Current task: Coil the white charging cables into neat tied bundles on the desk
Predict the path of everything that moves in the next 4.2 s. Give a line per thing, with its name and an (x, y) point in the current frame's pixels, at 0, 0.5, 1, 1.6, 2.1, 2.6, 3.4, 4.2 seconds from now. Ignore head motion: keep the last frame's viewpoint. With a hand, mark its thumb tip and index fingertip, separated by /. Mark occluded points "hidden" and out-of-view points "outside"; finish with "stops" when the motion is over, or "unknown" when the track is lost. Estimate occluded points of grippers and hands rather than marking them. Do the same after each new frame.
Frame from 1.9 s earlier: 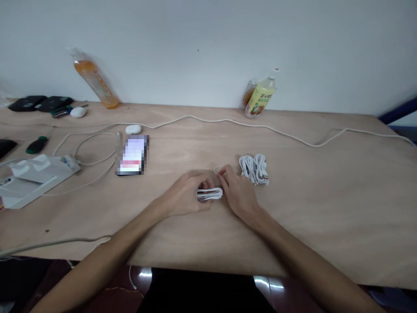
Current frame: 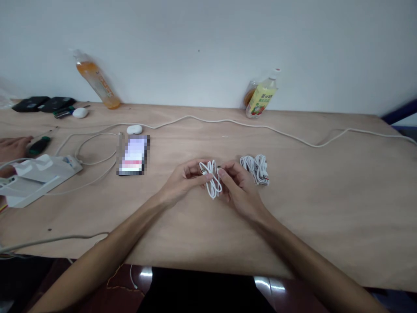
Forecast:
left hand: (215, 176)/(216, 163) (215, 172)/(212, 160) (217, 171)/(203, 160) (215, 169)/(215, 163) (215, 170)/(210, 177) (212, 166)/(208, 179) (215, 171)/(216, 180) (220, 174)/(211, 182)
right hand: (215, 167)/(217, 175) (215, 170)/(214, 173) (215, 171)/(210, 174) (215, 171)/(211, 175) (213, 172)/(210, 177) (212, 174)/(209, 180) (215, 169)/(216, 172) (217, 168)/(214, 183)

